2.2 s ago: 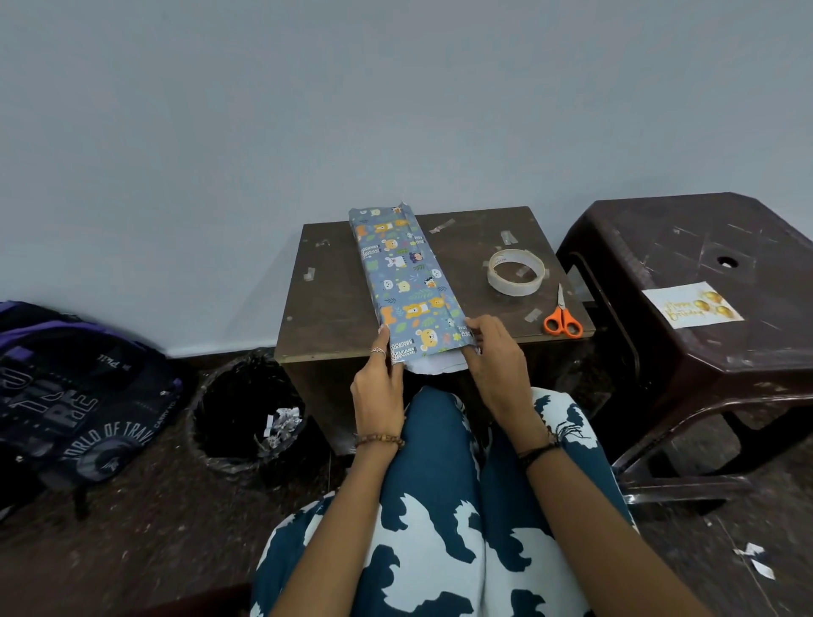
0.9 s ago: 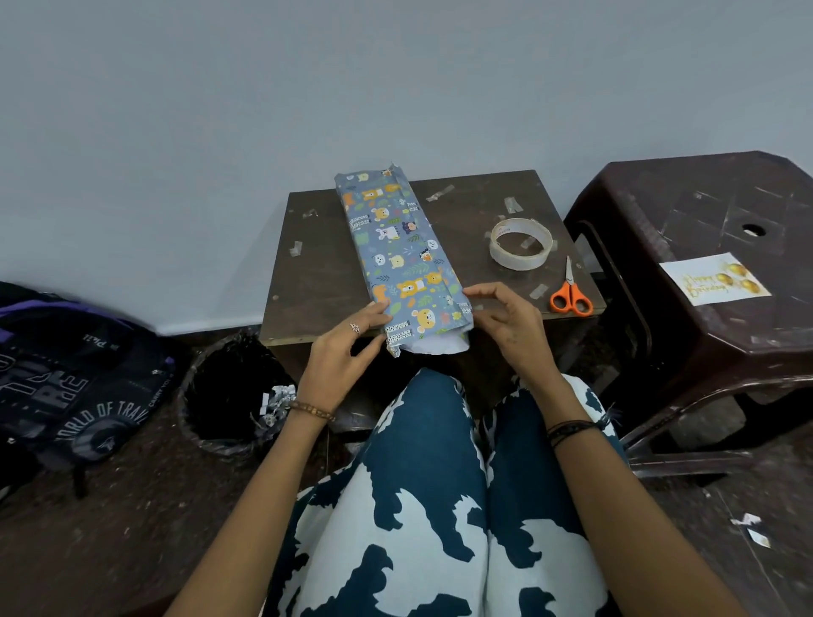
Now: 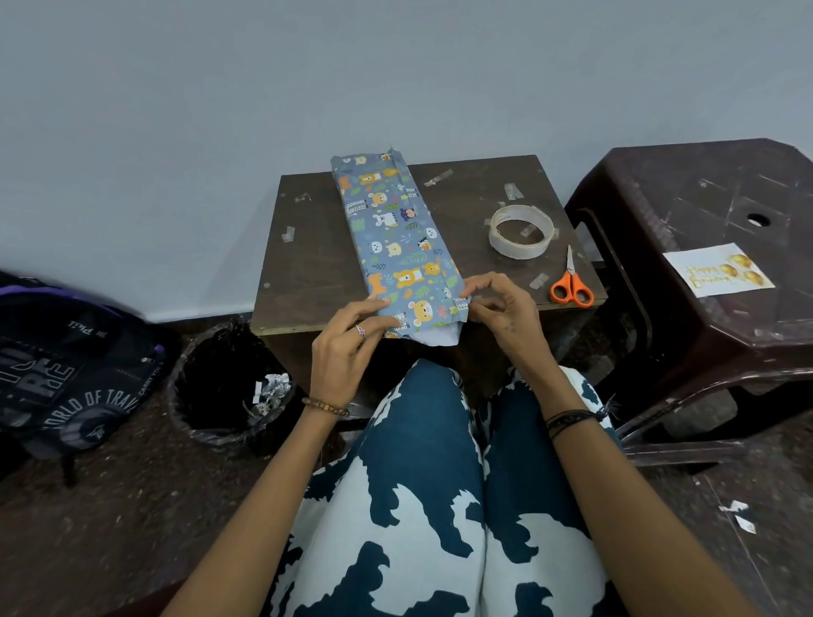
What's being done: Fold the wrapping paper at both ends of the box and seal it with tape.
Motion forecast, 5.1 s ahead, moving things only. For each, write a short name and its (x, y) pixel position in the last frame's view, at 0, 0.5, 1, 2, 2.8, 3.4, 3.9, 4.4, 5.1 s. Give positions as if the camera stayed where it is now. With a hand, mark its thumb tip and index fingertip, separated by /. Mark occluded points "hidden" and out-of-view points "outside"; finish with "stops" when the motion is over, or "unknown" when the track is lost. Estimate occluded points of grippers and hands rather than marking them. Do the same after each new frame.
left hand: (381, 321)/(393, 319) (385, 320)/(397, 321) (391, 319)/(396, 318) (389, 321)/(396, 312) (398, 322)/(390, 317) (360, 336)/(391, 296) (415, 326)/(379, 327) (379, 324)/(373, 324) (382, 321)/(369, 328)
right hand: (466, 306)/(460, 294) (467, 307)/(456, 307) (468, 305)/(456, 305) (459, 304)/(454, 280) (447, 344)/(450, 308) (412, 348)/(399, 337) (437, 323)/(466, 293) (460, 313)/(456, 293) (449, 310)/(458, 308)

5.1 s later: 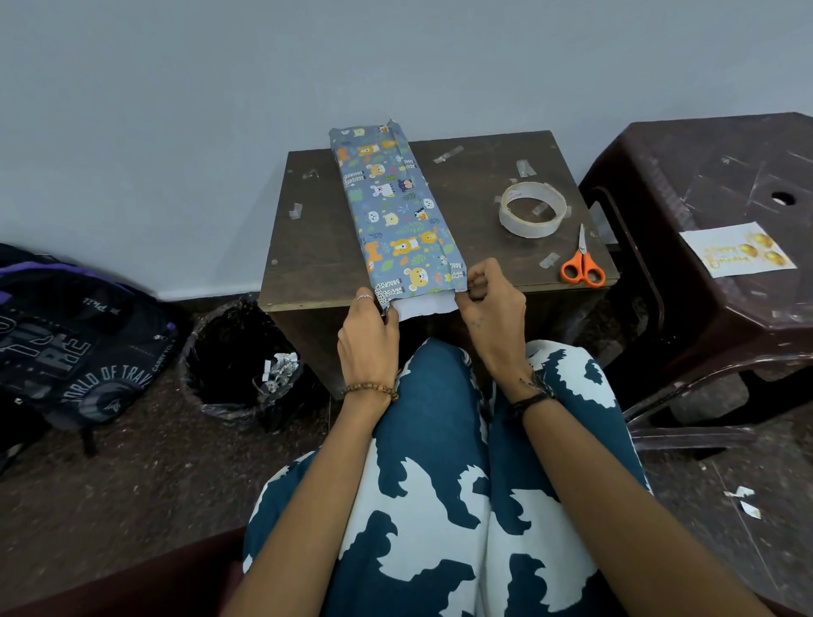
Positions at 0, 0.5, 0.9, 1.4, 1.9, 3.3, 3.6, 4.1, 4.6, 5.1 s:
box wrapped in blue cartoon paper: (394, 211) (393, 210) (392, 207) (393, 208) (392, 204) (391, 195) stops
left hand: (389, 298)/(376, 305) (371, 313)/(375, 300) (378, 302)/(371, 279) (375, 302)/(373, 291) (388, 301)/(371, 284) (383, 298)/(391, 288) (365, 288)/(356, 265) (368, 287)/(363, 272) (375, 276)/(363, 273) (373, 280)/(367, 267)
right hand: (457, 289)/(466, 286) (476, 285)/(469, 260) (467, 280)/(461, 253) (471, 281)/(462, 257) (455, 276)/(458, 256) (456, 276)/(444, 266) (447, 275)/(457, 253) (443, 268)/(454, 243) (440, 266)/(451, 246) (443, 272)/(448, 283)

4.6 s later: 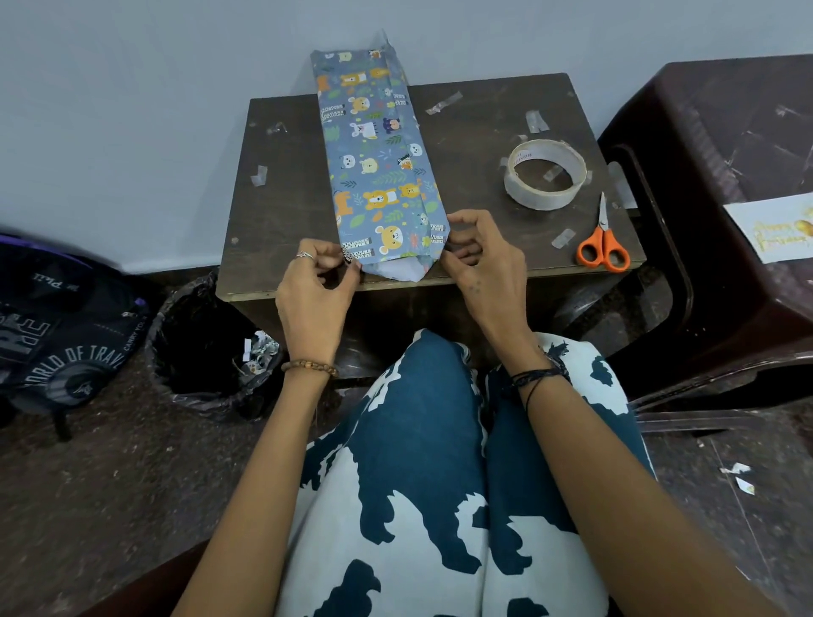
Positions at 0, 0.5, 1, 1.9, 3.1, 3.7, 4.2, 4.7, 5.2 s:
left hand: (356, 258)/(340, 256) (354, 264)/(345, 248) (350, 265)/(346, 247) (356, 260)/(347, 250) (356, 256)/(339, 236) (359, 252)/(363, 247) (352, 251)/(357, 248) (349, 258)/(357, 249) (377, 281)/(362, 248)
right hand: (433, 247)/(447, 221) (438, 257)/(443, 270) (361, 284)/(370, 271) (387, 288)/(371, 283) (435, 246)/(449, 208) (445, 245)/(433, 227) (445, 243)/(432, 242) (437, 251)/(424, 241) (440, 238)/(440, 234)

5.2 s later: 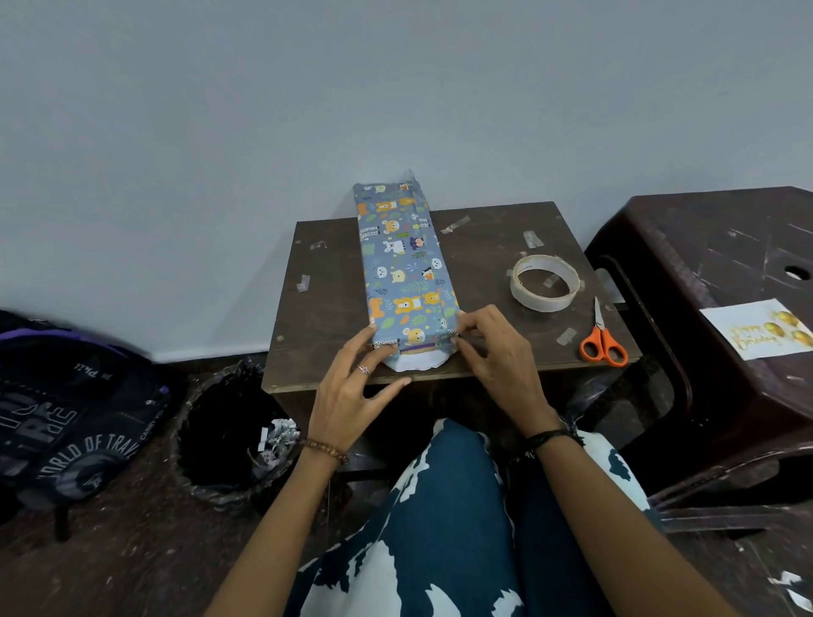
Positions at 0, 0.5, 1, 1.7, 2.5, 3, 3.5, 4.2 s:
left hand: (405, 374)/(391, 345) (393, 353)/(392, 353) (395, 351)/(394, 350) (444, 341)/(453, 305) stops
right hand: (459, 337)/(459, 334) (452, 351)/(447, 341) (455, 337)/(452, 342) (454, 343)/(456, 340) (477, 320)/(475, 315) (524, 288)/(527, 287) (512, 320)/(511, 316) (507, 309)/(503, 310)

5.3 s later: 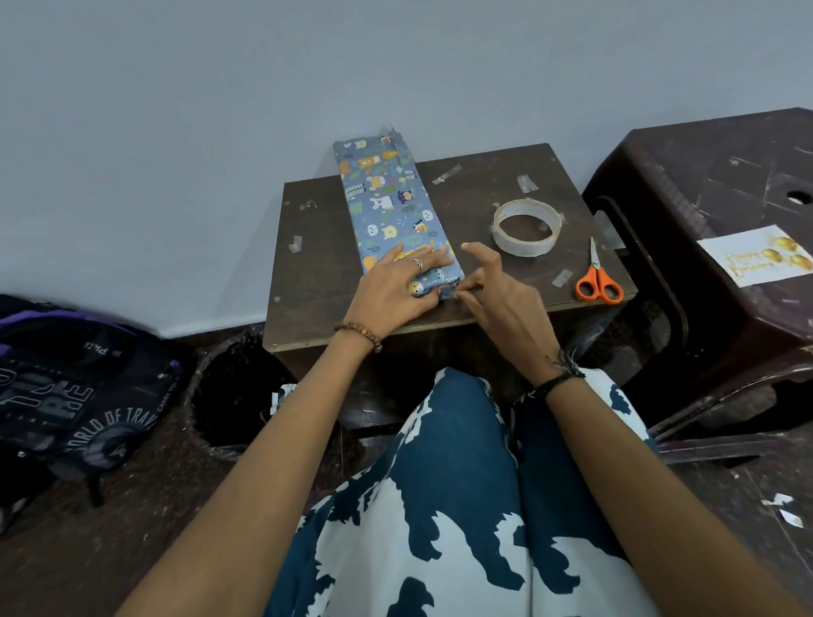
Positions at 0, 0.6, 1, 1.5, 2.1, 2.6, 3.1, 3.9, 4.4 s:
right hand: (457, 292)/(462, 248) (448, 284)/(476, 245) (449, 302)/(472, 251) (452, 288)/(456, 256) (451, 295)/(463, 254) (446, 290)/(455, 256) (442, 283)/(458, 253) (443, 282)/(477, 239) (448, 285)/(483, 243)

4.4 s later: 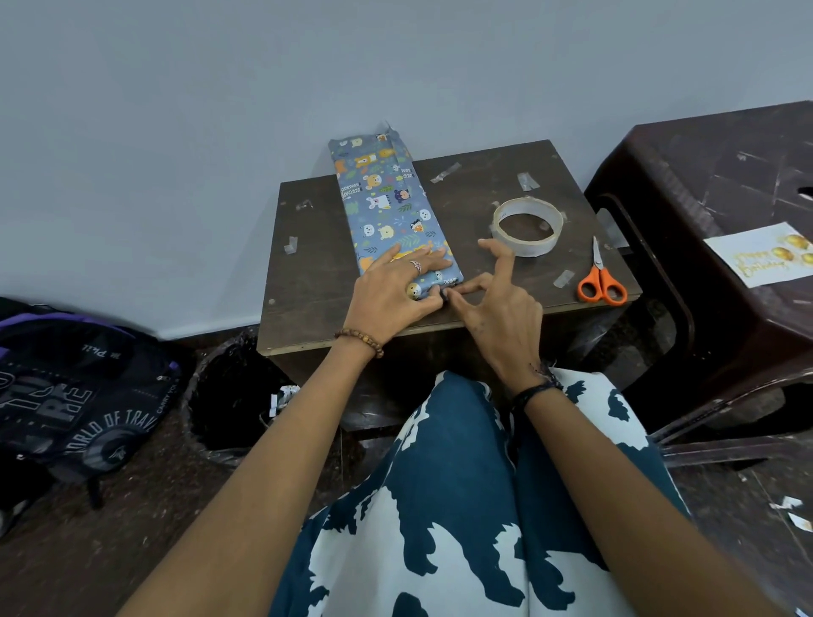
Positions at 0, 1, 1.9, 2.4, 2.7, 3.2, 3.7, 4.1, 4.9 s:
left hand: (437, 285)/(449, 261) (438, 282)/(446, 259) (439, 279)/(447, 257) (443, 279)/(451, 256) (410, 235)/(421, 213) (383, 318)/(374, 293) (383, 312)/(371, 295) stops
right hand: (446, 287)/(483, 243) (506, 274)/(493, 238) (498, 266)/(489, 265) (499, 272)/(483, 275) (460, 257)/(452, 244) (406, 303)/(399, 298) (401, 308)/(397, 306) (392, 304)/(391, 307) (390, 300)/(378, 299)

